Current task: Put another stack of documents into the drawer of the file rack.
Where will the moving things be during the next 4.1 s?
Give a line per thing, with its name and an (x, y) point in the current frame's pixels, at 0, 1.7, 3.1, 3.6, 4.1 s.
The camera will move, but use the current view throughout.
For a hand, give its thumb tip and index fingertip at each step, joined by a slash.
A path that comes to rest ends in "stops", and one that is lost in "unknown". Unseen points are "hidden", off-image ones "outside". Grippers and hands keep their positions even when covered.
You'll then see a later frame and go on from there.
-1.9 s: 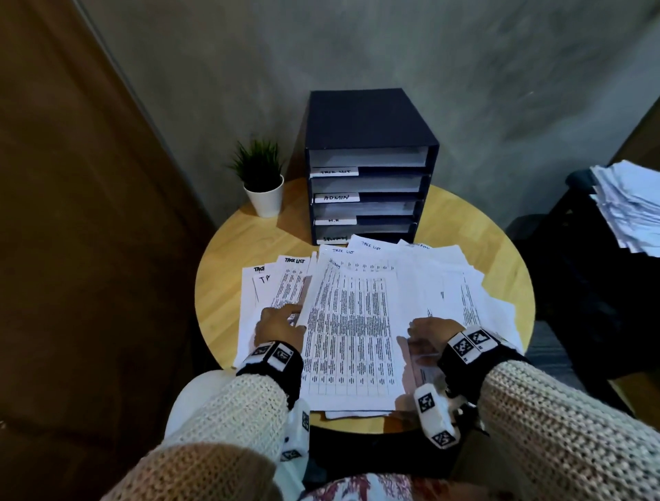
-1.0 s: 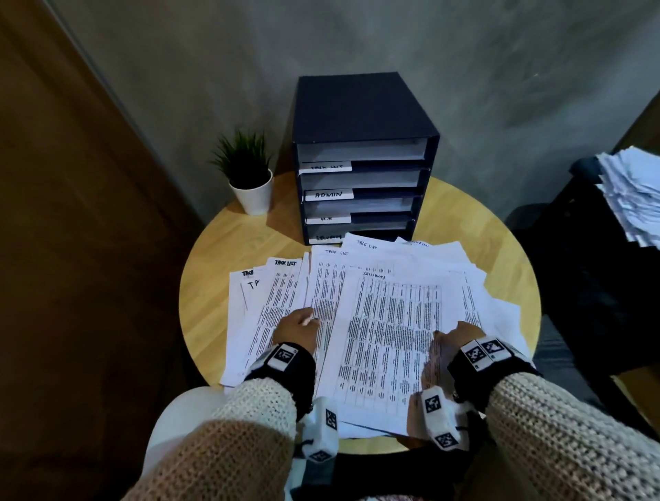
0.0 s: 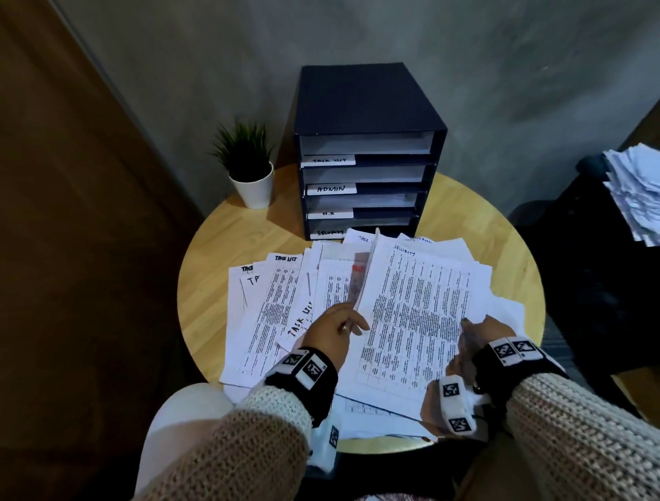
stack of printed security documents: (415, 324) (410, 336) (403, 341) (420, 342) (423, 342)
left hand: (345, 329)/(368, 333) (365, 314)/(375, 315) (332, 341)/(329, 331) (376, 336)/(376, 337) (383, 325)/(349, 310)
right hand: (463, 322)/(472, 324) (453, 335)/(461, 327) (456, 317)/(474, 311) (461, 322)/(481, 322) (455, 335)/(465, 329)

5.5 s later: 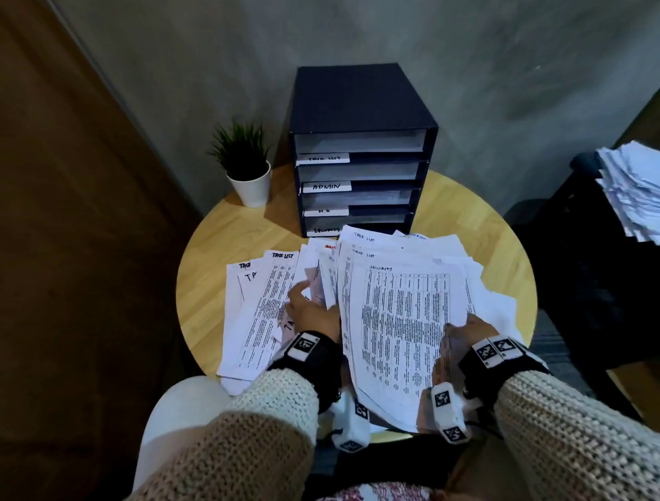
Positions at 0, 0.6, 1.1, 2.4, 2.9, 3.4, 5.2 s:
stack of printed security documents: (404, 337) (404, 333) (432, 304) (398, 341) stops
security sheet with small red mark: (318, 281) (305, 253) (342, 268) (394, 336) stops
left hand: (331, 303)/(310, 284) (255, 238)/(253, 231) (269, 234)/(268, 228) (298, 328)/(284, 312) (298, 317)/(299, 317) (353, 312)/(356, 309) (313, 282)/(310, 288)
right hand: (447, 327)/(451, 319) (452, 325)/(456, 319) (443, 296)/(452, 287) (450, 331)/(456, 329) (452, 330)/(462, 325) (455, 324)/(462, 337) (457, 333)/(467, 325)

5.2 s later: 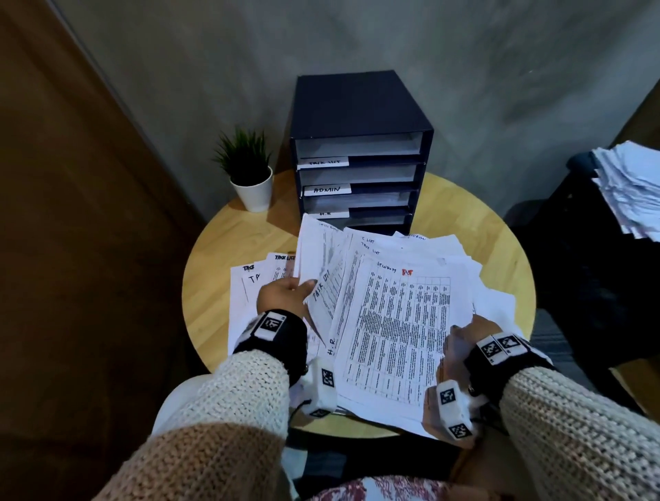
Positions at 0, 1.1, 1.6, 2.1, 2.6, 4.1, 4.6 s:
stack of printed security documents: (400, 337) (435, 305) (418, 320) (402, 334) (417, 335) (404, 333) (403, 330)
security sheet with blue IT mark: (318, 258) (361, 292) (384, 311) (402, 330) (415, 330) (404, 329) (403, 326)
left hand: (315, 281)/(312, 287) (299, 263)/(298, 266) (331, 302)/(319, 284) (349, 309)/(337, 296) (390, 299)/(389, 291) (342, 293)/(346, 302) (346, 286)/(340, 281)
right hand: (458, 330)/(468, 323) (444, 299)/(448, 289) unknown

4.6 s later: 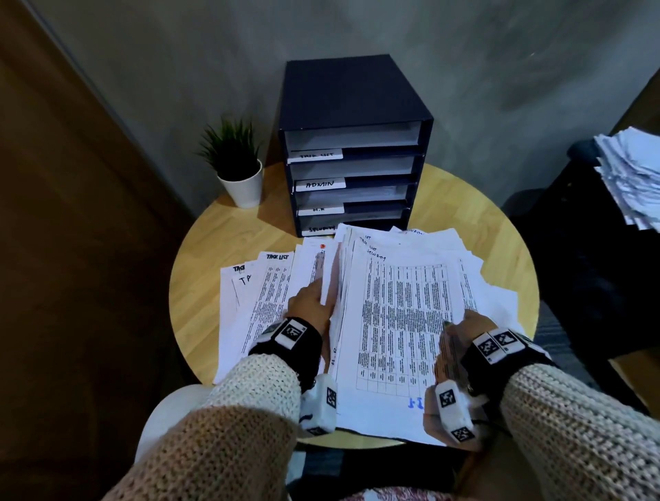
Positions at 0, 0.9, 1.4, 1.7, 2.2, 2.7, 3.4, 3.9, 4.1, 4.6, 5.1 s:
stack of printed security documents: (402, 331) (403, 330) (411, 332) (410, 329) (400, 332) (399, 332) (403, 325) (433, 306) (433, 302) (378, 311) (392, 333)
security sheet with blue IT mark: (402, 326) (403, 326) (411, 328) (410, 327) (400, 328) (399, 328) (403, 321) (433, 304) (453, 293) hidden hidden
security sheet with red crossed-out heading: hidden (317, 285) (317, 285) (317, 285) (317, 285) (302, 279) (265, 264) (340, 339) (364, 370) (382, 347) (391, 332)
left hand: (343, 289)/(336, 282) (338, 296)/(342, 303) (356, 308)/(362, 298) (353, 296)/(363, 299) (307, 303)/(295, 296) (305, 297)/(301, 300) (231, 240)/(230, 225) (273, 256)/(270, 246) (290, 288)/(292, 281) (322, 307)/(302, 279) (308, 312)/(292, 304)
right hand: (448, 328)/(455, 318) (447, 324)/(452, 321) (472, 314)/(487, 322) (463, 321)/(472, 317) (445, 322)/(453, 315) (446, 327)/(452, 315) (456, 319)/(463, 312) (463, 304)/(469, 297) (458, 299)/(460, 292) (444, 277)/(440, 291) (442, 318)/(453, 319)

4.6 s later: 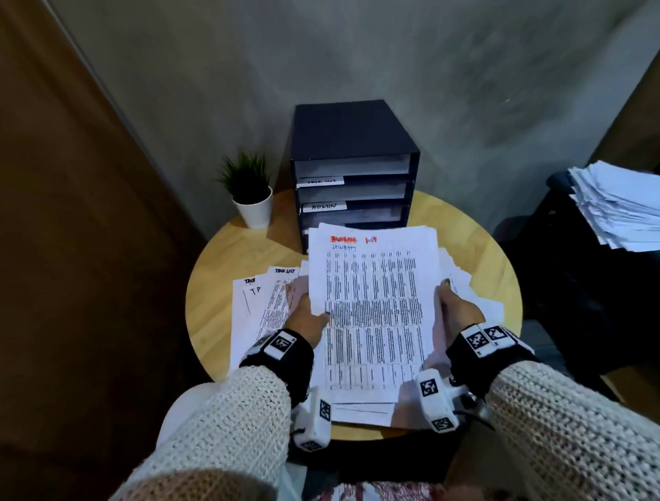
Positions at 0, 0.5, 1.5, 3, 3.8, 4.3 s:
stack of printed security documents: (375, 314) (389, 340) stops
security sheet with red crossed-out heading: (373, 312) (385, 325) (382, 314) (384, 317) stops
left hand: (326, 309)/(308, 286) (312, 318)/(298, 311) (313, 290)/(319, 288) (295, 316)/(284, 293) (301, 306)/(278, 304) (275, 308)/(267, 303)
right hand: (433, 284)/(430, 298) (434, 325)/(444, 327) (430, 323)/(436, 316) (430, 323)/(443, 326) stops

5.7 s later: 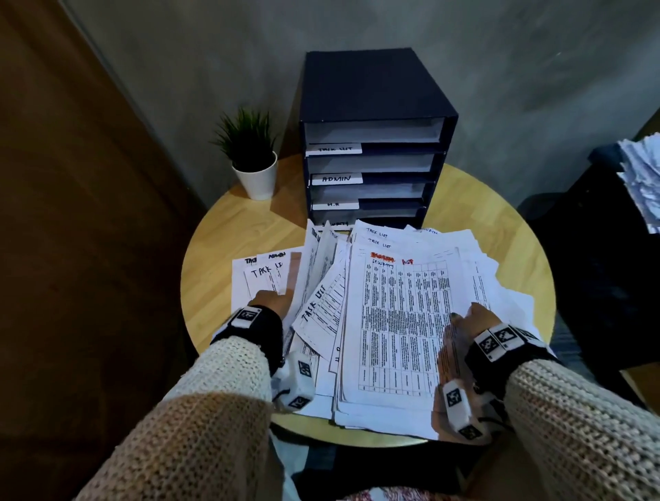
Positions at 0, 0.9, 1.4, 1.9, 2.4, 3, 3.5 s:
stack of printed security documents: (404, 329) (401, 332) (409, 340) (413, 342) (413, 323) (404, 318) (390, 248)
security sheet with red crossed-out heading: (404, 326) (401, 330) (409, 337) (413, 339) (413, 319) (404, 316) (390, 245)
printed sheet labeled admin: hidden (302, 227) (359, 291) (351, 299) (275, 271) (295, 293) (295, 293)
left hand: (293, 287)/(283, 311) (254, 222)/(256, 209) (284, 305)/(326, 289) (302, 317)/(288, 314) (207, 304)/(201, 294) (254, 317)/(205, 290) (322, 245)/(320, 226)
right hand: (451, 314)/(464, 320) (466, 328)/(468, 337) (464, 319)/(475, 318) (461, 327)/(469, 314) (471, 314)/(488, 305) (465, 309)/(477, 308) (452, 252)/(449, 230)

